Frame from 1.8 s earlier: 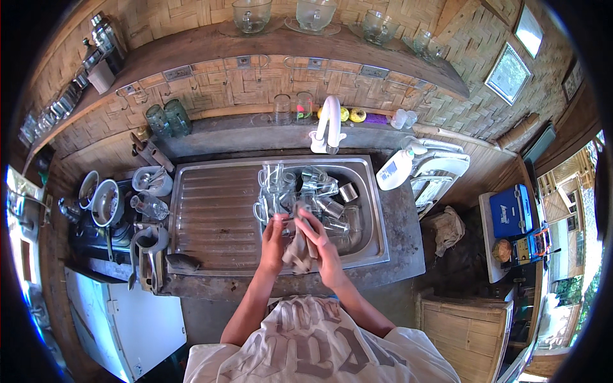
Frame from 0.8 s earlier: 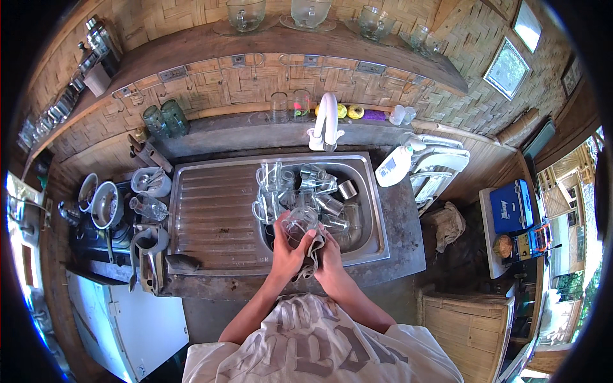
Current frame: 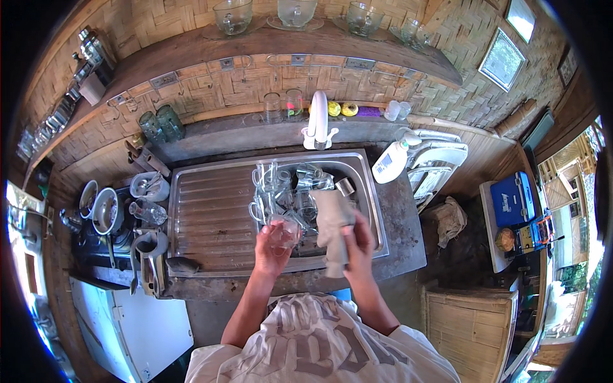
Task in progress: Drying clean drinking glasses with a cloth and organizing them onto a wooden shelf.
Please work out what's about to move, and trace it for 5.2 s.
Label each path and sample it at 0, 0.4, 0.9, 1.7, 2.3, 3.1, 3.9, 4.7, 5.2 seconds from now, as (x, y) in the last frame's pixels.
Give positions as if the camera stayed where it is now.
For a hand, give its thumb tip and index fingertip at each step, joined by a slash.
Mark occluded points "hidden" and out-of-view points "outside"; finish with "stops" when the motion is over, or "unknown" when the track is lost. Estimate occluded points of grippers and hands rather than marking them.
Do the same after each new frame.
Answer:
small clear glass cup with handle: (284, 233) (286, 239) (286, 239) (296, 239) (304, 230) (307, 221) (291, 238) (282, 255) (282, 254)
beige drying cloth: (332, 228) (289, 239) (292, 241) (311, 234) (313, 241) (321, 226) (296, 244) (289, 251) (288, 260)
left hand: (258, 227)/(277, 218) (266, 225)/(288, 219) (273, 226)/(289, 224) (279, 226)/(294, 224) (283, 224)/(284, 238) (287, 221)/(287, 242) (273, 224)/(285, 223) (254, 220)/(261, 238) (265, 217)/(264, 235)
right hand: (340, 230)/(338, 214) (284, 253)/(288, 234) (287, 240)/(290, 225) (328, 213)/(305, 213) (329, 213)/(304, 216) (296, 240)/(327, 210) (315, 223)/(301, 222) (282, 254)/(284, 240) (277, 264)/(278, 250)

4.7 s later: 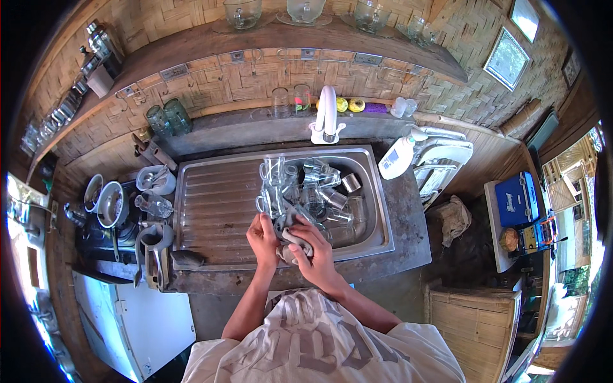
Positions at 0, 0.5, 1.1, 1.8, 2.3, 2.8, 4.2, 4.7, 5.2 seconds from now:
small clear glass cup with handle: (289, 247) (290, 247) (295, 224) (303, 217) (306, 230) (295, 226) (314, 241) (345, 220) (360, 251)
beige drying cloth: (297, 243) (295, 252) (329, 221) (314, 229) (315, 248) (317, 259) (349, 237) (361, 260) (397, 229)
left hand: (262, 212)/(269, 231) (273, 209)/(272, 228) (273, 207)/(286, 212) (281, 217)/(290, 229) (284, 226)/(290, 237) (280, 226)/(275, 229) (289, 223)/(299, 224) (321, 207)/(329, 216) (339, 237)/(345, 247)
right hand: (290, 246)/(291, 232) (284, 256)/(286, 242) (346, 217)/(350, 200) (338, 209)/(323, 197) (327, 214)/(302, 215) (320, 223)/(299, 230) (373, 222)/(354, 218) (368, 256)/(356, 252) (387, 241)/(402, 222)

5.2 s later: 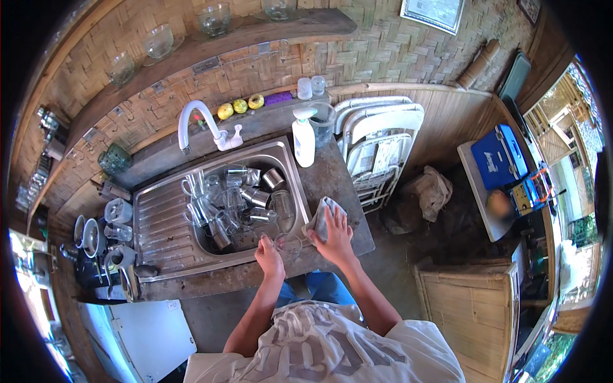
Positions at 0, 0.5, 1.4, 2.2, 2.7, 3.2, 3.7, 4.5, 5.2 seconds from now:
small clear glass cup with handle: (288, 246) (279, 254) (158, 321) (102, 312) (62, 268) (27, 209) (34, 189) stops
left hand: (262, 235)/(271, 245) (259, 258)/(271, 264) (170, 328)/(158, 322) (110, 317)/(102, 311) (68, 275)/(58, 266) (31, 212)/(24, 208) (36, 195)/(31, 189) stops
right hand: (315, 233)/(331, 209) (274, 253)/(280, 231) (158, 334)/(144, 307) (100, 320)/(94, 303) (63, 276)/(59, 259) (28, 214)/(24, 202) (29, 195)/(25, 188) (32, 194)/(28, 187) (32, 183)/(33, 180)

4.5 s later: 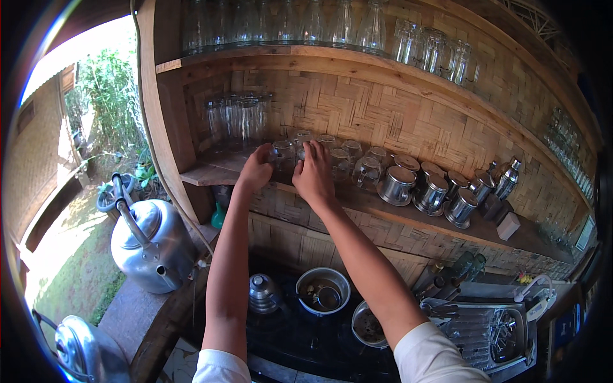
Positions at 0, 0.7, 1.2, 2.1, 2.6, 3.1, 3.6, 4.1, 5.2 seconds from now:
small clear glass cup with handle: (282, 154) (288, 154) (287, 153) (288, 154) (289, 155) (292, 154) (291, 155) (297, 158) hidden
left hand: (275, 160)/(271, 143) (293, 164)/(273, 146) (293, 163)/(272, 144) (291, 164)/(276, 143) (293, 164)/(277, 142) (293, 164)/(278, 141) (299, 162)/(276, 139) (299, 169)/(285, 148) outside
right hand: (303, 162)/(307, 143) (302, 145)/(297, 142) (306, 155)/(320, 137) (330, 164)/(335, 150) (332, 160)/(339, 145) (334, 165)/(335, 157) (336, 159)/(347, 150) (349, 158)/(358, 141) outside

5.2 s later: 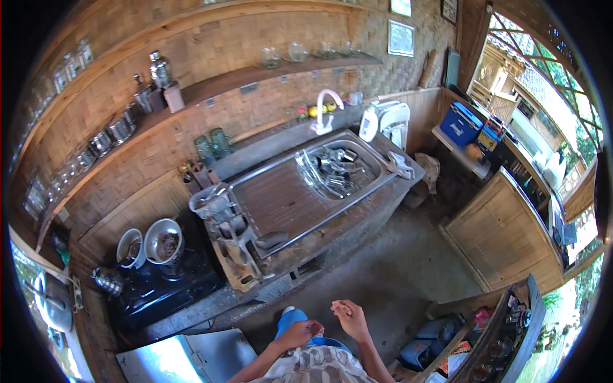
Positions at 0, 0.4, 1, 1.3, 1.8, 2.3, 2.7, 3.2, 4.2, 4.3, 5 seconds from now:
beige drying cloth: (400, 166) (400, 166) (400, 166) (400, 166) (400, 166) (400, 166) (392, 167) (385, 171) (361, 168) (361, 169) (364, 156)
small clear straight drinking glass: hidden (356, 173) (356, 173) (356, 173) (356, 178) (363, 174) (372, 169) (365, 168) (343, 167) (344, 166) (348, 154)
left hand: (320, 328)/(321, 328) (334, 295)/(332, 297) (372, 235)/(371, 237) (352, 206)/(353, 209) (354, 184)/(354, 189) (366, 173)/(360, 178) (379, 169)/(367, 173) (367, 164)/(356, 166) (339, 167)/(338, 171) (341, 165)/(337, 169) (347, 152)/(340, 155)
right hand: (335, 307)/(334, 304) (357, 308)/(357, 309) (380, 227)/(379, 232) (362, 205)/(360, 207) (361, 183)/(357, 173) (384, 172)/(382, 160) (394, 166)/(393, 163) (385, 165)/(379, 167) (365, 181)/(358, 163) (364, 181)/(358, 162) (364, 167)/(358, 152)

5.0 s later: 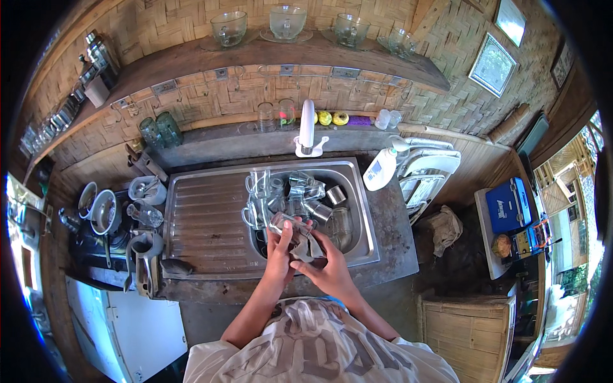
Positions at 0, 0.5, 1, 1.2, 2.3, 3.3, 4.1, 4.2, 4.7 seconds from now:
beige drying cloth: (306, 245) (312, 243) (303, 247) (306, 243) (299, 245) (299, 250) (298, 250) (297, 253) (297, 266)
left hand: (287, 224)/(287, 215) (279, 225)/(278, 217) (278, 227)/(270, 217) (287, 230)/(274, 217) (293, 229)/(271, 211) (292, 224)/(287, 214) (290, 226)/(290, 216) (297, 231)/(291, 222) (282, 238)/(290, 223)
right hand: (296, 262)/(307, 229) (316, 243)/(318, 232) (298, 254)/(301, 246) (304, 250)/(308, 238) (295, 258)/(308, 234) (299, 258)/(299, 242) (297, 257)/(298, 242) (296, 262)/(298, 246) (304, 256)/(295, 271)

